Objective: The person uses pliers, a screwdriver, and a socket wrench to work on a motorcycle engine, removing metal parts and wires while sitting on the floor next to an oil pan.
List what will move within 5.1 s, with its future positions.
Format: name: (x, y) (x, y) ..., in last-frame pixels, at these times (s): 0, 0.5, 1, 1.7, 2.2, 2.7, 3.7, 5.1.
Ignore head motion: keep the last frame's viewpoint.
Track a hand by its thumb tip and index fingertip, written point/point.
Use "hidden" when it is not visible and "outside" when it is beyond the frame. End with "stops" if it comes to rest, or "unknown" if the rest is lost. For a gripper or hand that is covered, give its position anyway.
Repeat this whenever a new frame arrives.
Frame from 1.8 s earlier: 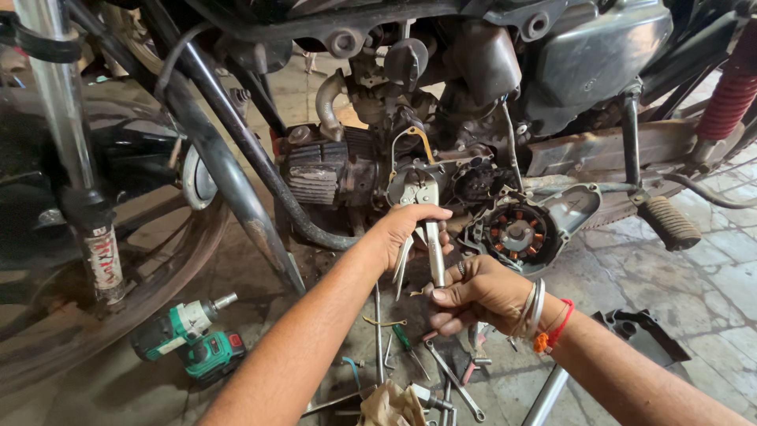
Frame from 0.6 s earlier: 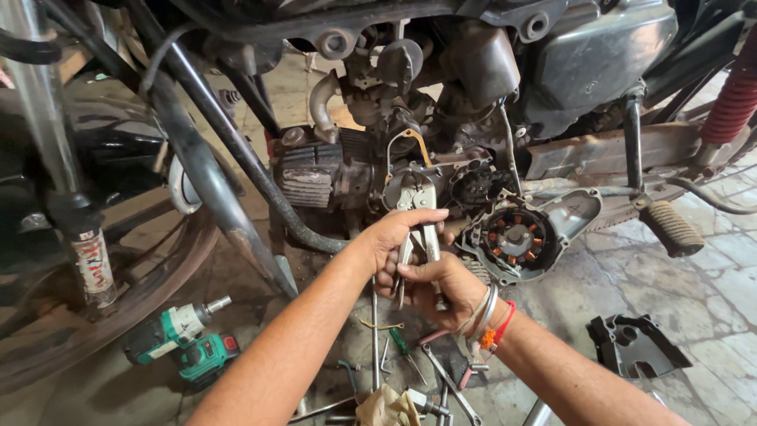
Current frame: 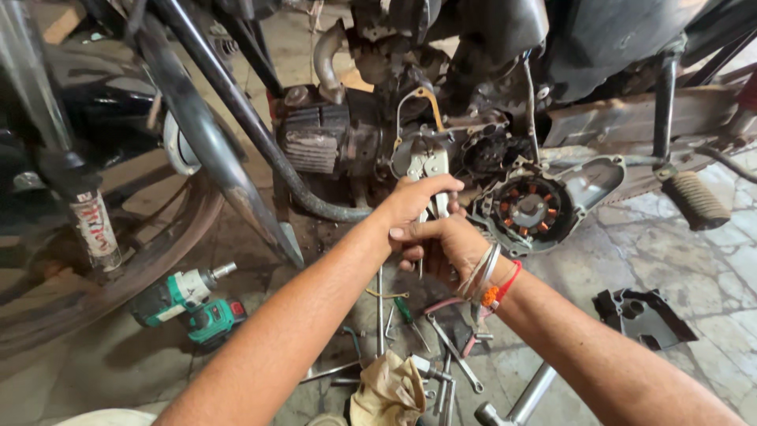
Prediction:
long green-handled screwdriver: hidden outside outside outside outside outside (458, 385) (431, 142)
stained beige rag: (388, 391) (388, 391) (388, 391) (376, 386) (374, 383) (374, 383) (398, 406) (419, 400)
left hand: (458, 183)/(453, 196) (456, 180)/(451, 196) (401, 285)/(422, 288) (420, 405)/(406, 403) (421, 405)/(419, 408) (427, 406)/(418, 410) (462, 390)/(460, 388) (365, 154)/(356, 155)
right hand: (398, 234)/(407, 228) (400, 227)/(414, 228) (432, 203)/(413, 225) (415, 209)/(410, 222) (419, 209)/(414, 219) (420, 206)/(417, 216) (429, 208)/(423, 214) (427, 210)/(424, 216)

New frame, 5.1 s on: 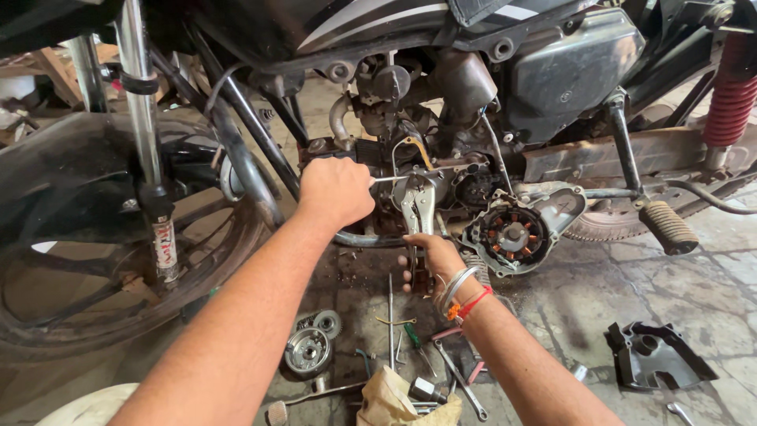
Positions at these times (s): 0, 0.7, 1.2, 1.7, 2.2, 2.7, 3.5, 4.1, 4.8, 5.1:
long green-handled screwdriver: (378, 180) (382, 176) (381, 177) (382, 172) (383, 175) (386, 177) (389, 172) (391, 177) (374, 277) hidden
left hand: (355, 193)/(350, 194) (373, 181)/(353, 188) (375, 182)/(350, 191) (371, 176)/(348, 185) (371, 177)/(348, 187) (381, 176)/(344, 185) (380, 176)/(348, 179) (383, 178)/(347, 183) (375, 295)/(364, 291) outside
right hand: (409, 237)/(409, 243) (409, 236)/(409, 244) (408, 236)/(410, 244) (407, 236)/(409, 244) (407, 237)/(409, 243) (405, 237)/(408, 247) (409, 217)/(410, 240) (407, 218)/(408, 239) (405, 227)/(401, 244) (399, 232)/(408, 248)

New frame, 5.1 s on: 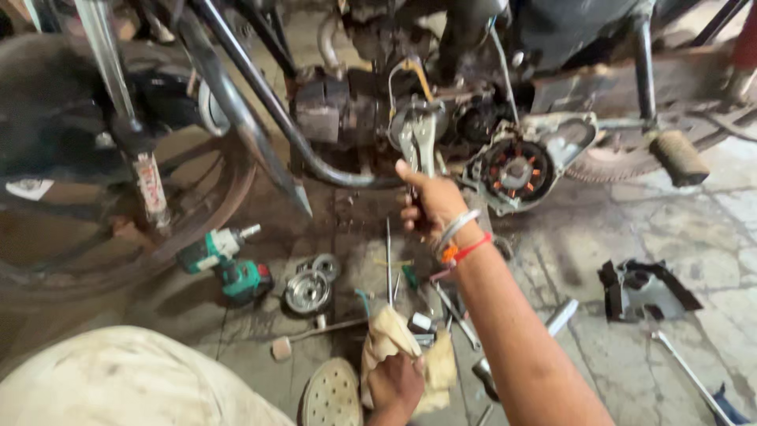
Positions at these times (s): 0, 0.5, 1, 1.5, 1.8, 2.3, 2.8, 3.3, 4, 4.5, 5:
silver locking pliers: (418, 154) (410, 154) (409, 150) (408, 151) (406, 149) (406, 187) (421, 183) (425, 179) (427, 184) (425, 177) (423, 177)
left hand: (422, 359)/(401, 363) (409, 128)/(433, 154) (421, 141)/(432, 159) (420, 143)/(434, 162) (415, 148)/(432, 163) (413, 189)/(430, 199) (427, 186)/(440, 197) (431, 173)/(441, 188) (407, 172)/(411, 190) (422, 175)/(418, 204) (442, 191)/(445, 203)
right hand: (398, 166)/(409, 184) (396, 157)/(397, 188) (390, 166)/(397, 189) (386, 171)/(396, 189) (381, 184)/(386, 194) (393, 215)/(387, 223) (408, 208)/(403, 209) (416, 196)/(415, 196) (419, 197)/(415, 202) (428, 171)/(412, 199) (405, 188)/(410, 207)

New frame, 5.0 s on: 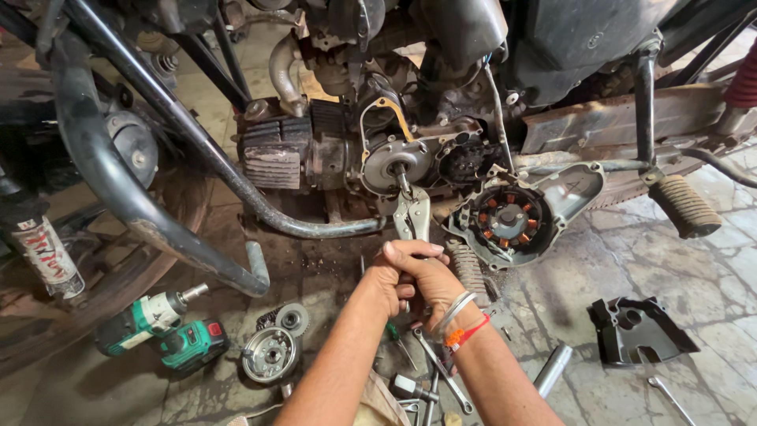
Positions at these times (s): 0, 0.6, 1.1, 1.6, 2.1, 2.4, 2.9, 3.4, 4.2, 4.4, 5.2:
left hand: (436, 249)/(439, 261) (404, 244)/(410, 260) (403, 257)/(414, 261) (409, 255)/(418, 269) (410, 250)/(417, 264) stops
right hand: (391, 245)/(398, 266) (403, 234)/(390, 267) (411, 261)/(393, 275) (419, 269)/(404, 271) stops

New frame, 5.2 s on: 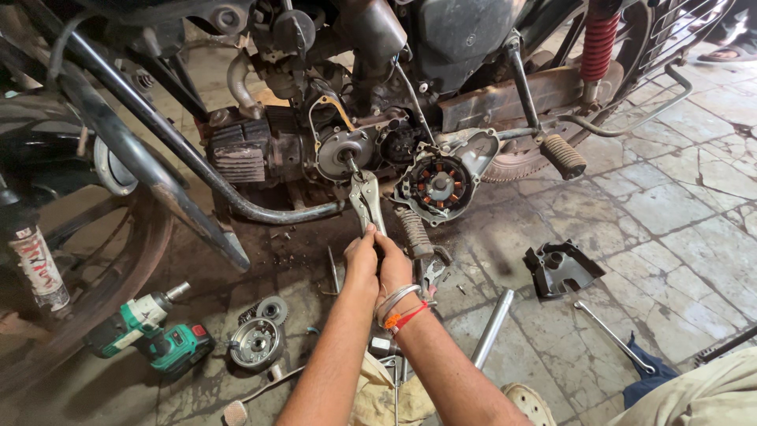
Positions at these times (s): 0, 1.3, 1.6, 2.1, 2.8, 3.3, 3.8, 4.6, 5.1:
long pointed steel rod: (334, 275) (334, 275) (334, 275) (335, 286) (335, 276) (325, 281) (292, 311) (296, 316) (296, 316)
left hand: (370, 226)/(379, 234) (369, 224)/(379, 233) (333, 243)/(353, 255) (348, 325)/(331, 332) (340, 301)/(342, 321) (349, 317)/(338, 320) (330, 336)/(321, 337) (317, 293)/(316, 310) (323, 258)/(323, 275)
right hand: (380, 233)/(370, 236) (379, 233)/(370, 236) (376, 229)/(369, 245) (377, 231)/(372, 247) (375, 235)/(371, 248) (375, 235)/(372, 250) (376, 236)/(374, 253) (376, 232)/(367, 249) (371, 211)/(364, 223)

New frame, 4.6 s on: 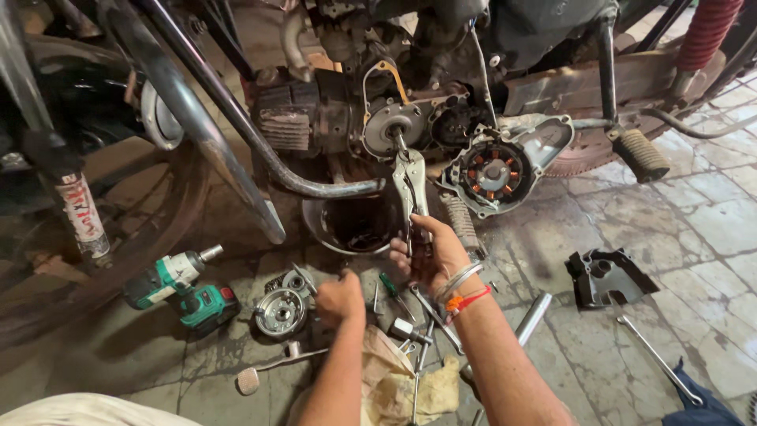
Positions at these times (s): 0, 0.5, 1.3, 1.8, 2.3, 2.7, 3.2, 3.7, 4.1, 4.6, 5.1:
silver locking pliers: (412, 195) (416, 188) (415, 185) (413, 168) (416, 184) (419, 181) (425, 186) (419, 186) (418, 189) (416, 188) (411, 181)
long green-handled screwdriver: (415, 400) (415, 400) (415, 400) (415, 400) (415, 400) (415, 400) (426, 409) (415, 391) (371, 313) (390, 199) (387, 197)
round metal oil pan: (352, 220) (353, 219) (368, 236) (365, 228) stops
left hand: (345, 270)/(342, 287) (354, 234)/(351, 252) (366, 242)/(358, 251) (428, 186)/(415, 200) (337, 157)/(283, 181) (233, 98)/(255, 138) (434, 380)/(420, 372) (431, 413)/(419, 403) (384, 312)/(381, 314) (393, 217)/(386, 213) (391, 209)/(384, 206)
right hand: (417, 216)/(406, 233) (415, 193)/(405, 205) (402, 185)/(405, 205) (397, 182)/(394, 204) (397, 183)/(409, 210) (397, 195)/(415, 208) (404, 198)/(424, 209) (400, 196)/(416, 209) (397, 195)/(412, 210) (399, 198)/(414, 213) (395, 193)/(404, 210)

